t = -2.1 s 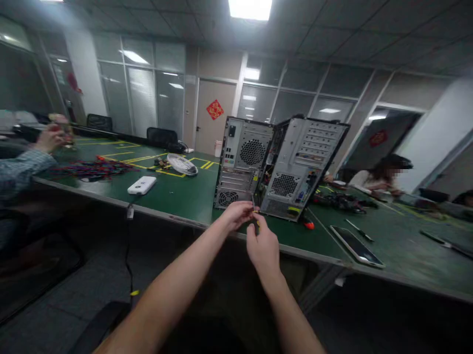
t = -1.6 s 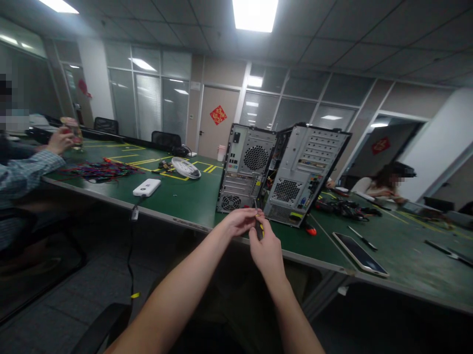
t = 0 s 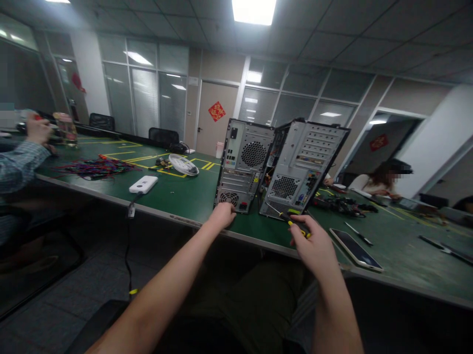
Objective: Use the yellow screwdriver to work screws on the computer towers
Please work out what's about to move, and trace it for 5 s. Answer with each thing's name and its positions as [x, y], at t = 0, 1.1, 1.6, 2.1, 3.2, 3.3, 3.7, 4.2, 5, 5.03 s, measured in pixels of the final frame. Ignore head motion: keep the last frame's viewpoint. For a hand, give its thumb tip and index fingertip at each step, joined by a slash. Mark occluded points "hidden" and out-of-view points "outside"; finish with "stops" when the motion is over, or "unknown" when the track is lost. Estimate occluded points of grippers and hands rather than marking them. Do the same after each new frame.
yellow and black screwdriver: [291, 222] [279, 223] [275, 225] [275, 225] [262, 230] [260, 231] [257, 233] [257, 232] [261, 229] [260, 229]
left hand: [235, 215]/[237, 215] [247, 207]/[246, 206] [245, 206]/[244, 205] [247, 206]/[244, 206] [246, 204]/[241, 205] [247, 204]/[242, 206] [248, 202]/[245, 204] [248, 202]/[246, 202] [251, 204]/[247, 198] [252, 204]/[247, 198]
right hand: [292, 224]/[289, 219] [281, 226]/[277, 223] [277, 226]/[272, 222] [277, 230]/[271, 224] [260, 239]/[256, 232] [257, 242]/[253, 233] [256, 247]/[249, 232] [256, 244]/[250, 230] [257, 239]/[253, 224] [257, 239]/[253, 224]

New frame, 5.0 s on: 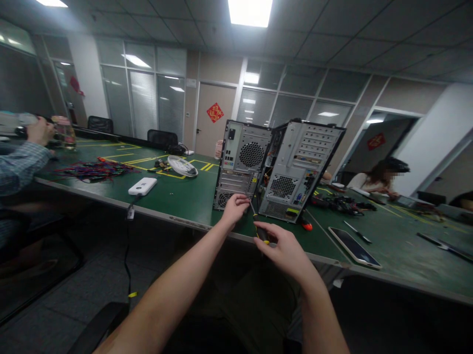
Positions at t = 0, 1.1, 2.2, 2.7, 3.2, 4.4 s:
left hand: [251, 204]/[246, 198] [251, 205]/[249, 196] [250, 206]/[251, 197] [252, 206]/[255, 197] [252, 206]/[255, 197] [255, 208]/[256, 207]

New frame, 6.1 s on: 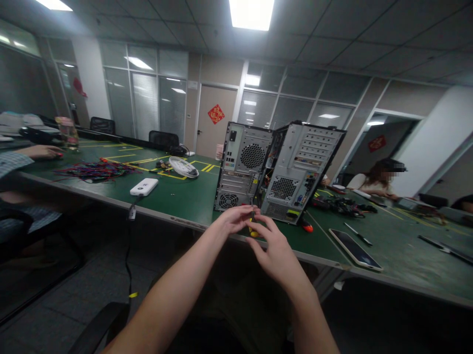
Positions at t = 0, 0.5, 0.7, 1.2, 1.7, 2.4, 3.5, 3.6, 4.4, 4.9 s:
left hand: [254, 209]/[256, 206] [231, 192]/[230, 198] [211, 181]/[212, 182] [228, 206]/[219, 188] stops
right hand: [250, 236]/[244, 224] [253, 228]/[256, 223] [253, 228]/[253, 222] [254, 227]/[254, 221] [256, 227]/[255, 221] [253, 227]/[254, 223] [259, 229]/[253, 221] [257, 228]/[255, 222] [254, 226]/[256, 223] [260, 228]/[257, 221]

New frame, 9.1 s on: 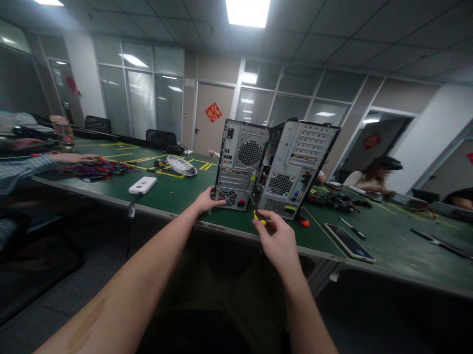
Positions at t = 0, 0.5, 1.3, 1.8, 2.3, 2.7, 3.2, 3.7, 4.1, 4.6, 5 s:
right hand: [255, 218]/[256, 213] [262, 221]/[258, 214] [260, 221]/[261, 220] [262, 222]/[262, 219] [264, 220]/[261, 216] [262, 219]/[261, 217] [261, 219]/[263, 218] [265, 220]/[262, 215] [265, 222]/[262, 216] [260, 223]/[260, 220] [259, 222]/[262, 221]

